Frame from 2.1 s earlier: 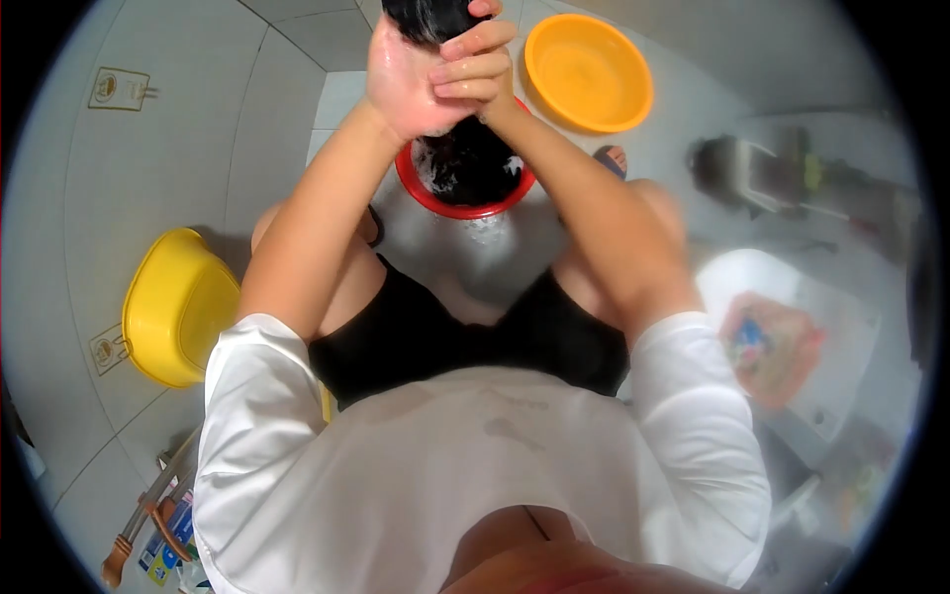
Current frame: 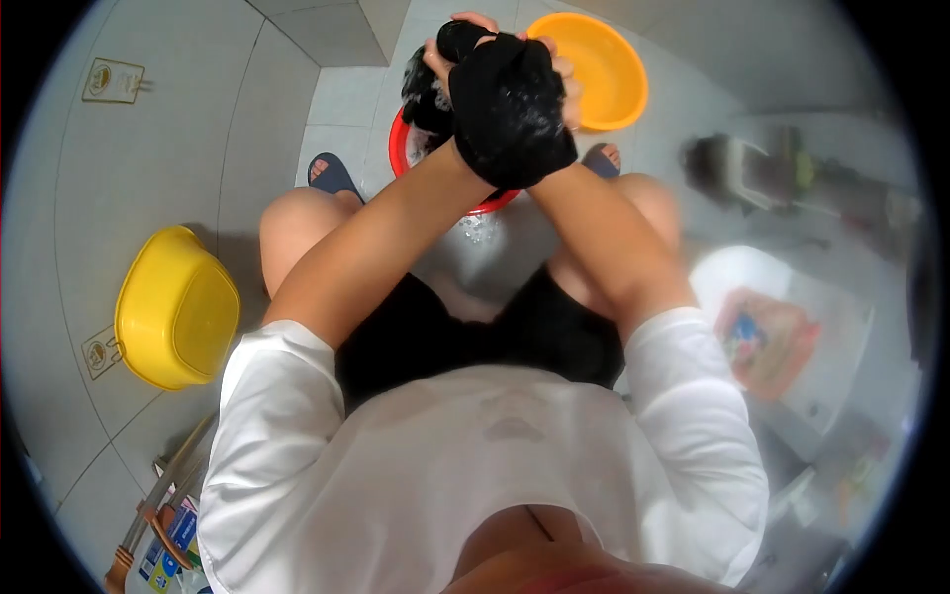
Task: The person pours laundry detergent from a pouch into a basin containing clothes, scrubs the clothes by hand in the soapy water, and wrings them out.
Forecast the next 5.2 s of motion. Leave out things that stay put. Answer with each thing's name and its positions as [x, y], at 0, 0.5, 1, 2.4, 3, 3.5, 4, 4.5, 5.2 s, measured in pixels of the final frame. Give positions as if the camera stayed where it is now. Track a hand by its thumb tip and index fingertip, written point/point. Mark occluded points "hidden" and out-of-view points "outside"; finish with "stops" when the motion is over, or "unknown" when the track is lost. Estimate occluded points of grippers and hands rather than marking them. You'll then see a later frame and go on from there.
wet black garment: [502, 101] [505, 29] [494, 151] [500, 121] [533, 112] [527, 103] [507, 95] [454, 47] [490, 74]
left hand: [473, 37]/[495, 47] outside/[538, 11] [438, 112]/[469, 89] [506, 74]/[501, 76] [534, 51]/[525, 65] [535, 45]/[524, 64] [495, 4]/[519, 20] outside [464, 118]/[468, 91]
right hand: [454, 46]/[459, 17] [418, 83]/[413, 59] [468, 154]/[475, 133] [518, 20]/outside [475, 22]/outside [461, 26]/outside [453, 37]/outside [420, 139]/[425, 100] [503, 110]/[496, 116]

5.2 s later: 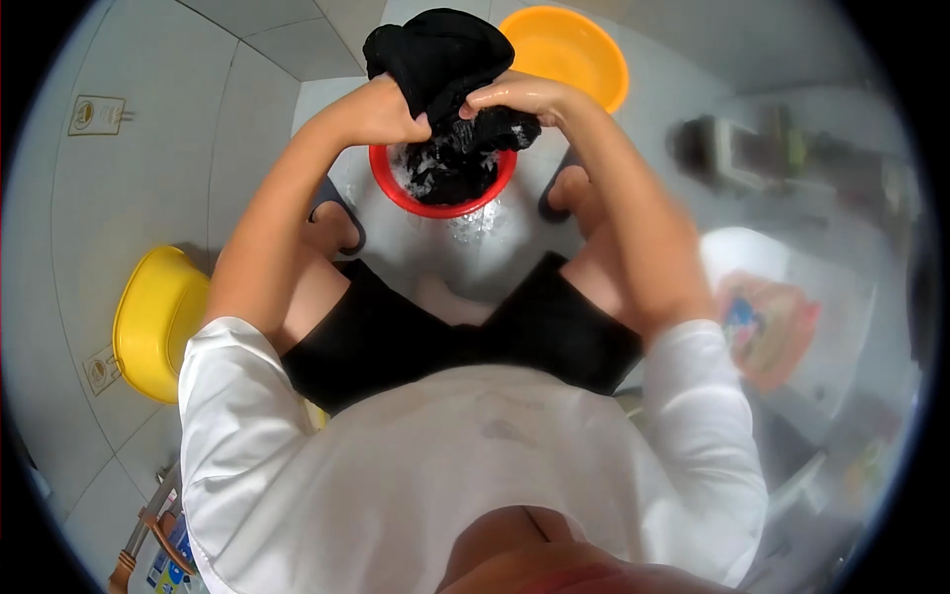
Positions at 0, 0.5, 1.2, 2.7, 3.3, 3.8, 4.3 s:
wet black garment: [448, 74] [426, 97] [399, 129] [475, 89] [470, 121] [454, 94] [448, 83]
left hand: [425, 121]/[429, 94] [409, 125]/[406, 111] [415, 139]/[401, 129] [451, 88]/[448, 62] [457, 114]/[451, 83] [416, 81]/[405, 44] [405, 73]/[399, 64]
right hand: [463, 109]/[460, 116] [435, 164]/[441, 137] [442, 104]/[429, 94] [503, 75]/[471, 55] [502, 97]/[474, 79] [529, 90]/[504, 46] [528, 49]/[519, 43]

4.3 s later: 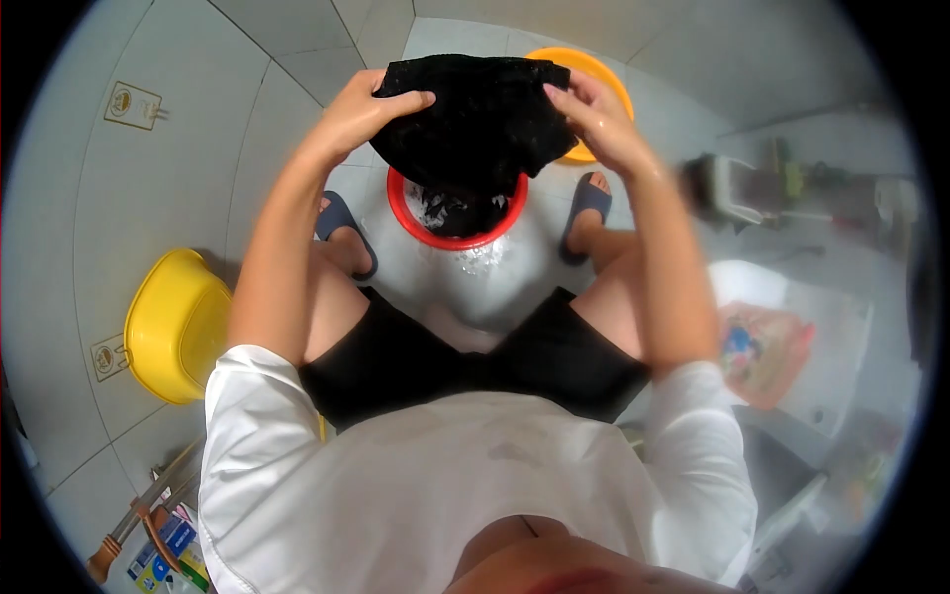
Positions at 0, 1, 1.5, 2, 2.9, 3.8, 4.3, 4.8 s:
wet black garment: [472, 119] [509, 118] [451, 120] [492, 98] [481, 95] [485, 106] [444, 114] [492, 114]
left hand: [436, 107]/[429, 99] [496, 76]/[503, 82] [458, 60]/[460, 65] [452, 85]/[488, 73] [504, 93]/[493, 62] [483, 96]/[481, 73] [472, 90]/[481, 58] [474, 82]/[492, 84]
right hand: [544, 92]/[535, 85] [526, 58]/[513, 69] [483, 92]/[462, 92] [530, 78]/[487, 65] [506, 83]/[487, 54] [492, 72]/[466, 65] [501, 74]/[482, 62] [503, 41]/[472, 35]

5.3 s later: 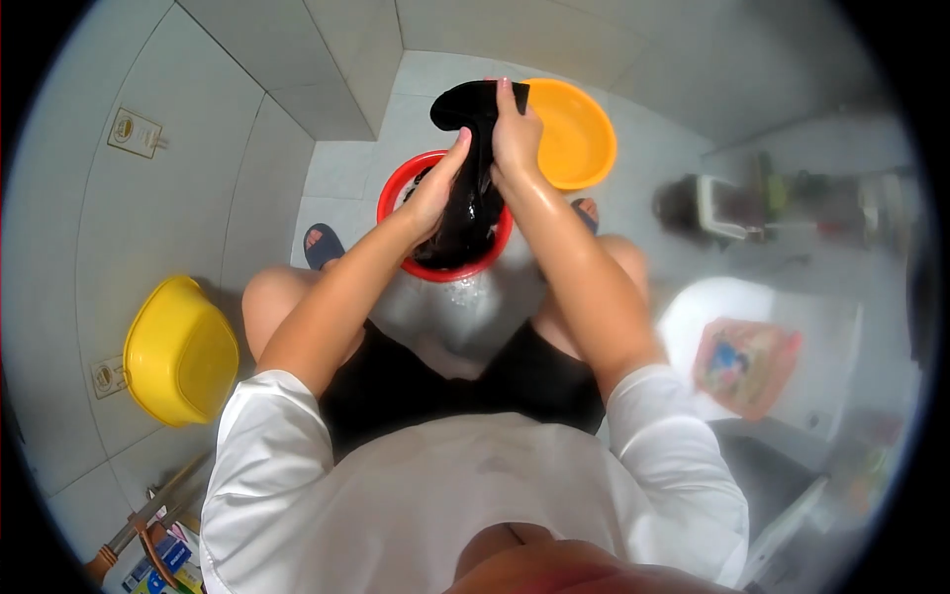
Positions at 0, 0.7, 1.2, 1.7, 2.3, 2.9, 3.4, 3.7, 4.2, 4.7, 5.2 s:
wet black garment: [477, 148] [491, 155] [502, 147] [468, 136] [422, 158] [472, 125] [451, 95] [442, 117] [466, 116] [445, 140] [466, 124]
left hand: [471, 135]/[504, 148] [512, 255]/[482, 200] [459, 210]/[456, 200] [402, 108]/[430, 113] [425, 116]/[430, 134] [449, 122]/[467, 128] [431, 99]/[430, 100] [420, 89]/[442, 118] [461, 114]/[460, 147] [426, 115]/[444, 141] [438, 122]/[463, 148]
right hand: [508, 77]/[488, 79] [483, 75]/[489, 64] [539, 53]/[538, 57] [578, 59]/[537, 65] [429, 153]/[430, 135] [505, 81]/[482, 76] [454, 86]/[449, 90] [426, 110]/[435, 101] [484, 92]/[469, 117] [438, 132]/[439, 141] [440, 128]/[453, 113]

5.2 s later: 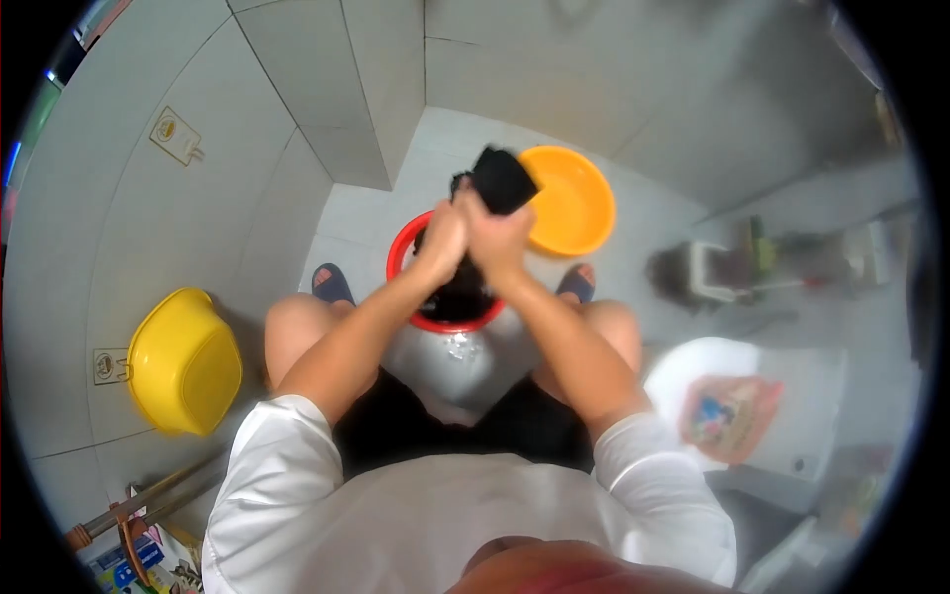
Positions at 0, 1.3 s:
wet black garment: [490, 190] [514, 199]
left hand: [465, 185]/[483, 210] [500, 191]/[503, 215]
right hand: [468, 191]/[480, 178] [513, 177]/[507, 183]

